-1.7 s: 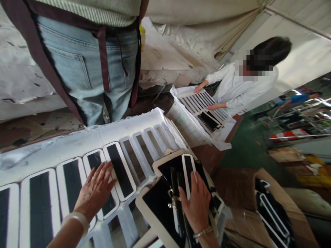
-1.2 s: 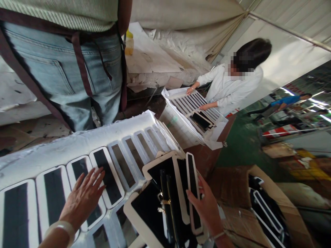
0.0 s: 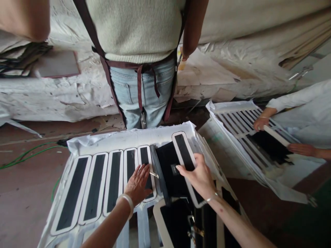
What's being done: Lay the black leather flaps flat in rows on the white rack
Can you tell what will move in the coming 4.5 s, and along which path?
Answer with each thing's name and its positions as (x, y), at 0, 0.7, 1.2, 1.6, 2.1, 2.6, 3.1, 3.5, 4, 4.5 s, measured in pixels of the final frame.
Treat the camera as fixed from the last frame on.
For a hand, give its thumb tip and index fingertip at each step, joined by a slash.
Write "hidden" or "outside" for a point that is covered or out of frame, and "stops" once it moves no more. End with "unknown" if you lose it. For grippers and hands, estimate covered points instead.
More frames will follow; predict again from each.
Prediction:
black leather flap with cream border: (186, 167) (164, 156) (160, 162) (157, 160) (159, 164) (161, 167) stops
black leather flap with cream border: hidden hidden hidden hidden (230, 224) (231, 227) (245, 229) (279, 215) (205, 157) (182, 157)
left hand: (149, 190)/(150, 170) (154, 184)/(155, 171) (152, 179)/(153, 167) (151, 178)/(151, 166) (154, 178)/(155, 167) (157, 181)/(154, 165) (157, 180)/(156, 167) (186, 181)/(182, 171) (199, 201)/(193, 192) unknown
right hand: (181, 167)/(191, 158) (165, 161)/(172, 155) (157, 165)/(165, 162) (158, 163)/(163, 160) (166, 177)/(170, 166) (224, 220)/(226, 210) (238, 226)/(242, 217) (272, 224)/(286, 215) (198, 162)/(206, 149) (177, 166)/(185, 155)

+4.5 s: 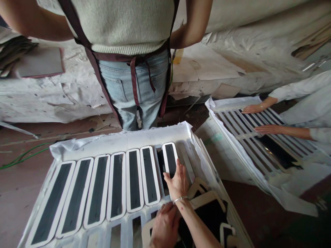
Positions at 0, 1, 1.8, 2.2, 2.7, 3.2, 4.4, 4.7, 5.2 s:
black leather flap with cream border: (171, 164) (163, 166) (168, 168) stops
black leather flap with cream border: hidden (202, 218) (192, 215) (206, 200) (199, 195) (231, 183) (192, 163) (189, 161) (178, 159)
right hand: (168, 172)/(177, 159) (164, 170)/(167, 160) (202, 210)/(192, 199) (220, 203)/(215, 204) (193, 187)/(208, 183) (222, 182)/(239, 166) (187, 172)/(196, 155) (186, 173)/(195, 155) (177, 171)/(182, 153)

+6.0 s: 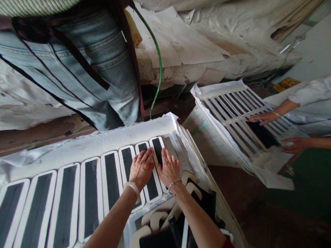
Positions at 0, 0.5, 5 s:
black leather flap with cream border: (160, 156) (163, 162) (163, 163)
left hand: (152, 162)/(153, 152) (156, 165)/(154, 151) (188, 204)/(189, 200)
right hand: (161, 164)/(164, 149) (170, 165)/(170, 151) (181, 167)/(199, 158)

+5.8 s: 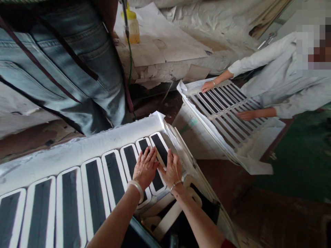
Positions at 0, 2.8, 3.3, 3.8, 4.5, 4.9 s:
black leather flap with cream border: hidden (120, 240) (147, 237) (183, 209) (189, 136) (182, 145)
right hand: (158, 163)/(170, 150) (148, 229)/(141, 212) (160, 207)/(153, 197) (198, 236)/(206, 195) (189, 152)/(202, 137) (184, 160)/(191, 145)

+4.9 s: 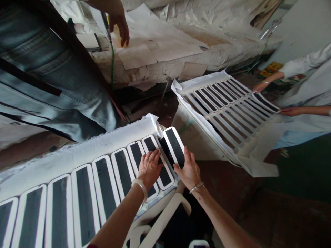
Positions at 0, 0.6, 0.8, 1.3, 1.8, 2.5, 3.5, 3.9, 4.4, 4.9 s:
black leather flap with cream border: (175, 148) (167, 147) (166, 146) (165, 147) (169, 154) stops
left hand: (160, 164)/(160, 153) (161, 160)/(161, 149) (162, 160)/(162, 149) (163, 160)/(162, 149) (137, 192)/(139, 179) outside unknown
right hand: (177, 163)/(184, 147) (171, 158)/(174, 147) (171, 158)/(174, 147) (170, 158)/(174, 149) (166, 213)/(162, 200) outside outside outside outside outside

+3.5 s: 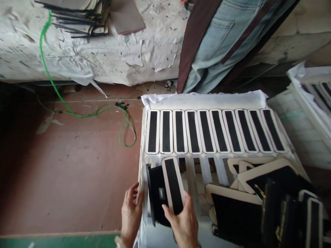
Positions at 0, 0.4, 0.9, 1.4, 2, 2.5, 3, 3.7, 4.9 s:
black leather flap with cream border: (173, 187) (160, 184) (154, 182) (154, 179) (153, 190) stops
black leather flap with cream border: (235, 212) (235, 212) (235, 212) (235, 212) (225, 209) (257, 246) (201, 197) (205, 201) (169, 181)
left hand: (143, 193)/(139, 187) (142, 188)/(139, 177) (147, 183)/(152, 170) (148, 185)/(152, 172) (154, 190)/(161, 181) (156, 191)/(161, 186) (158, 192)/(163, 185) (157, 190)/(162, 185) (155, 184)/(161, 182)
right hand: (169, 203)/(186, 192) (156, 198)/(172, 191) (147, 195)/(164, 188) (153, 197)/(162, 184) (241, 218)/(233, 192) outside (213, 211)/(223, 204) (203, 217)/(228, 206) (166, 192)/(179, 178)

